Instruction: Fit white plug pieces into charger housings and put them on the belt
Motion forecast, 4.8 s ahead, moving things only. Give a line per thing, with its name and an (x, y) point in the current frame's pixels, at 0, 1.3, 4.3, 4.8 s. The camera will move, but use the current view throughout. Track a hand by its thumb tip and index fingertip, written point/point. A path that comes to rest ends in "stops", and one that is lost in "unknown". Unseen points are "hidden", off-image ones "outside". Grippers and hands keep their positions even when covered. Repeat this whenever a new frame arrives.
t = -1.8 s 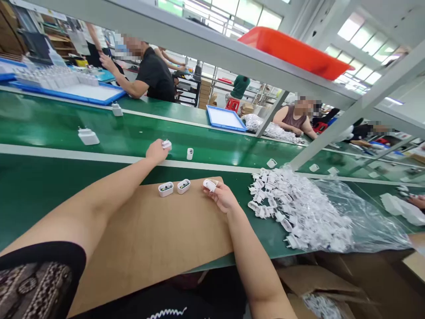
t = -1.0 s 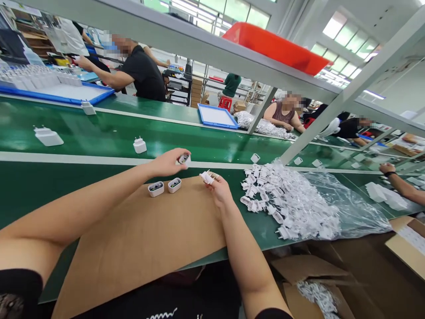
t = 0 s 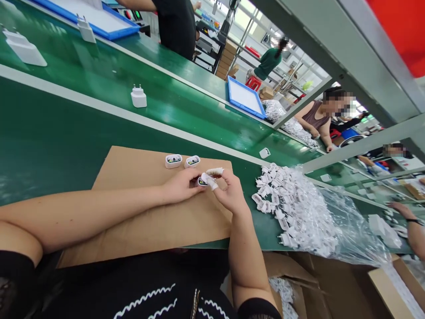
white charger housing: (203, 182) (204, 181) (152, 103) (152, 103)
white charger housing: (265, 152) (265, 152) (222, 174) (199, 191)
white plug piece: (210, 180) (210, 180) (151, 96) (151, 96)
left hand: (207, 188)/(206, 183) (207, 187)/(204, 182) (230, 180)/(231, 173) (201, 199)/(208, 188)

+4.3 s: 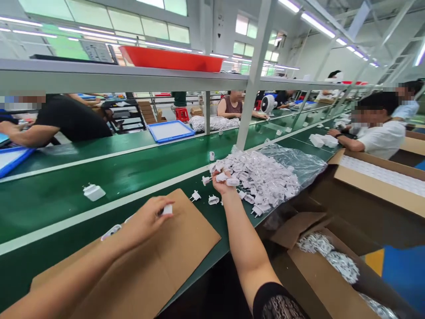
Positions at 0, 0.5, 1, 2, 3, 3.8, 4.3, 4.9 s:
white charger housing: (167, 209) (149, 246) (126, 250) (122, 245) (128, 243) (65, 284) (85, 214) (49, 210)
handful of white plug pieces: hidden (202, 186) (161, 206) (151, 228) (159, 205) (173, 192) (180, 186) (180, 187)
left hand: (171, 210)/(174, 202) (160, 247)/(164, 230) (157, 242)/(151, 242) (152, 240)/(155, 232) (153, 237)/(154, 230) (146, 265)/(127, 263) (118, 210)/(113, 203) (129, 188)/(132, 169)

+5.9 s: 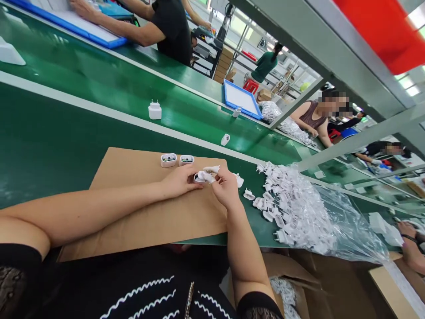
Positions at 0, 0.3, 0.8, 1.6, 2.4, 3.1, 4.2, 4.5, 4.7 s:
white charger housing: (200, 177) (196, 177) (192, 174) (200, 182) (174, 114) (118, 102) stops
white charger housing: (225, 139) (225, 139) (225, 139) (225, 139) (225, 139) (193, 129) (195, 177) stops
handful of white plug pieces: (209, 175) (206, 177) (204, 176) (205, 173) (207, 171) (220, 165) (203, 175) stops
left hand: (204, 185)/(195, 182) (203, 186)/(197, 182) (203, 185)/(195, 182) (200, 184)/(195, 182) (179, 121)/(172, 117) (195, 139)/(189, 131) (201, 184)/(197, 182) (201, 184)/(197, 182) (198, 184)/(201, 176)
right hand: (208, 176)/(202, 170) (209, 180)/(200, 175) (207, 178)/(200, 173) (211, 180)/(202, 176) (203, 176)/(204, 162) (219, 159)/(220, 163) (206, 178)/(198, 173) (207, 179)/(198, 178) (208, 180)/(200, 181)

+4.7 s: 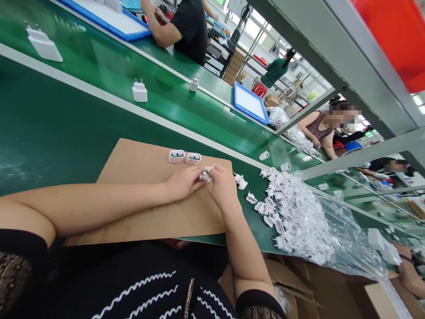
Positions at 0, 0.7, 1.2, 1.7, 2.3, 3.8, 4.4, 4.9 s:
white charger housing: (205, 175) (206, 179) (206, 192) (174, 258) (219, 175) (197, 104) stops
white charger housing: (264, 155) (264, 155) (264, 155) (264, 155) (264, 155) (264, 155) (253, 161) (215, 173)
handful of white plug pieces: hidden hidden hidden hidden hidden (241, 167) (238, 168) (222, 173)
left hand: (204, 182)/(207, 175) (205, 182)/(202, 174) (210, 184)/(208, 186) (189, 234)/(176, 209) (212, 173)/(213, 173) (207, 122)/(215, 107) (219, 161)/(212, 153) (205, 183)/(203, 173)
right hand: (214, 179)/(206, 179) (211, 176)/(216, 161) (205, 198)/(211, 175) (183, 255)/(200, 224) (229, 204)/(248, 184) (240, 161)/(238, 164) (237, 162)/(236, 163) (219, 173)/(220, 173)

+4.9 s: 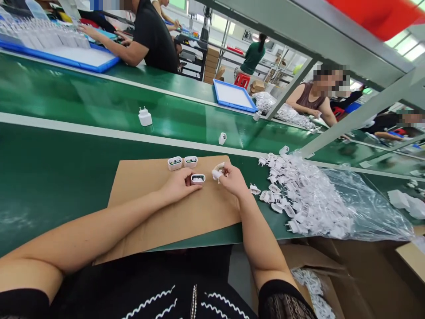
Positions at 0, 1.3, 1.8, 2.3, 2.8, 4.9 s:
white charger housing: (198, 179) (172, 172) (171, 172) (167, 171) (177, 180) (56, 94)
handful of white plug pieces: (217, 174) (203, 176) (202, 176) (203, 176) (203, 175) (204, 179)
right hand: (214, 175)/(215, 174) (207, 179)/(198, 176) (208, 181)/(197, 176) (208, 180)/(197, 175) (203, 182)/(199, 178) (206, 180)/(198, 173)

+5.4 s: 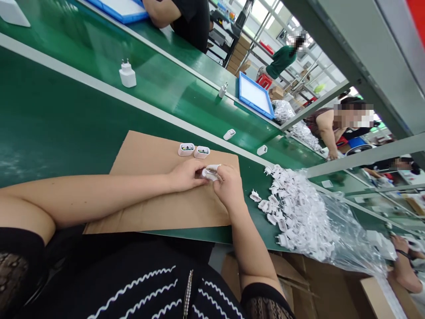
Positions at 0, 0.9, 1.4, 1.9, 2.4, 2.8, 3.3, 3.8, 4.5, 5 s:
white charger housing: (207, 174) (291, 180) (203, 104) (191, 97) stops
white charger housing: (229, 134) (229, 134) (229, 134) (212, 117) (228, 173) (216, 177) (216, 178) (216, 178) (216, 178) (212, 179)
handful of white plug pieces: hidden hidden (263, 191) (276, 189) (254, 176) (232, 168) (221, 174) (247, 172) (226, 171) (229, 174)
left hand: (211, 182)/(211, 174) (221, 159)/(225, 148) (194, 111)/(190, 107) (205, 125)/(200, 114) (218, 174)/(224, 168) (213, 184)/(217, 166) (222, 170)/(218, 168) (218, 156)/(215, 159) (212, 173)/(220, 168) (212, 189)/(215, 175)
right hand: (217, 179)/(208, 175) (255, 196)/(263, 193) (259, 199)/(260, 191) (275, 183)/(273, 181) (257, 167)/(252, 170) (229, 168)/(229, 160) (212, 180)/(218, 164) (254, 160)/(244, 163) (221, 170)/(221, 163) (229, 176)/(226, 175)

